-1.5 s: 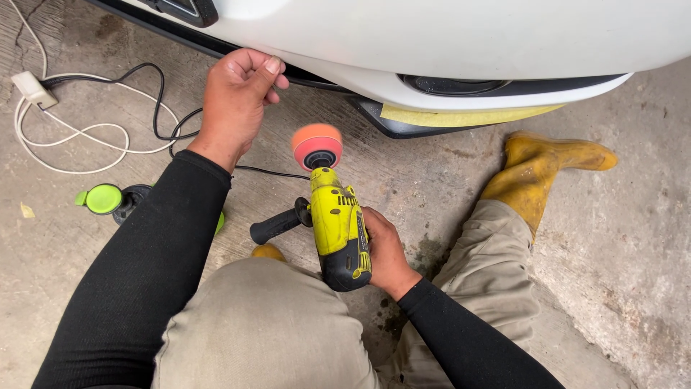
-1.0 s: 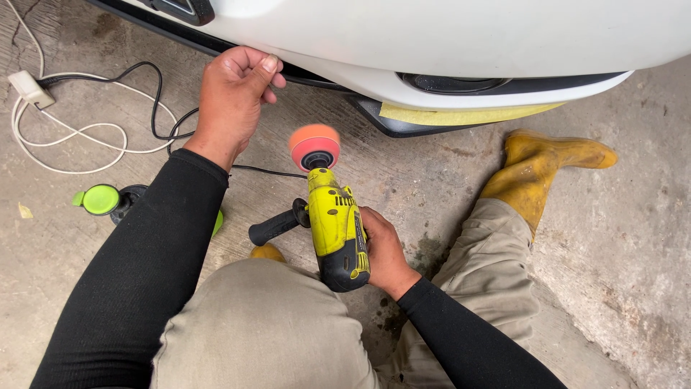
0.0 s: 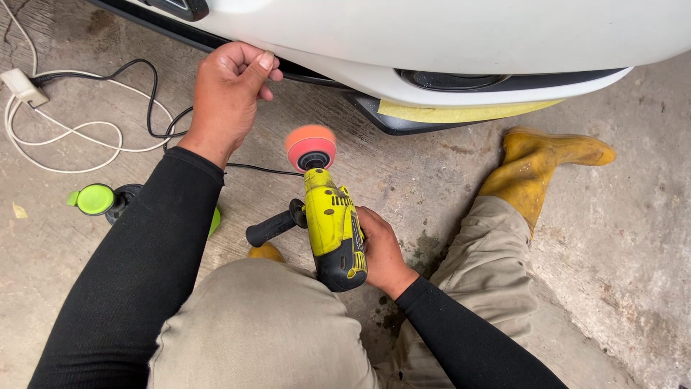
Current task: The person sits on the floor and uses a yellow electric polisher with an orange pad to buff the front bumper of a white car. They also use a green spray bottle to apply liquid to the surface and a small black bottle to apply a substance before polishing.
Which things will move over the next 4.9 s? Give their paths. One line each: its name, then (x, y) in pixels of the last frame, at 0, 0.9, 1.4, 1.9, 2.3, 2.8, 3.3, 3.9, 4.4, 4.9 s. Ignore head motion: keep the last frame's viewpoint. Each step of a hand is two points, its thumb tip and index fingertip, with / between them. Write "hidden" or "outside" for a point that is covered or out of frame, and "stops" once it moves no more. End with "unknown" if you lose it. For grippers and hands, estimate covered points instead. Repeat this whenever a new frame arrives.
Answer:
yellow electric polisher with orange pad: (328, 214) (304, 165) (272, 152) (259, 154) (315, 166) (327, 168) (326, 169) (354, 176) (373, 174) (348, 171)
left hand: (269, 60)/(275, 66) (231, 167)/(241, 157) (209, 153)/(213, 153) (199, 155)/(202, 154) (242, 161)/(243, 158) (254, 162)/(258, 159) (252, 166)/(255, 161) (273, 179)/(270, 157) (291, 177)/(286, 155) (269, 176)/(265, 156)
right hand: (341, 248)/(340, 221) (308, 204)/(320, 167) (288, 190)/(298, 151) (281, 193)/(289, 149) (319, 200)/(329, 162) (324, 209)/(339, 168) (324, 208)/(337, 171) (347, 218)/(364, 170) (364, 225)/(384, 164) (342, 227)/(358, 170)

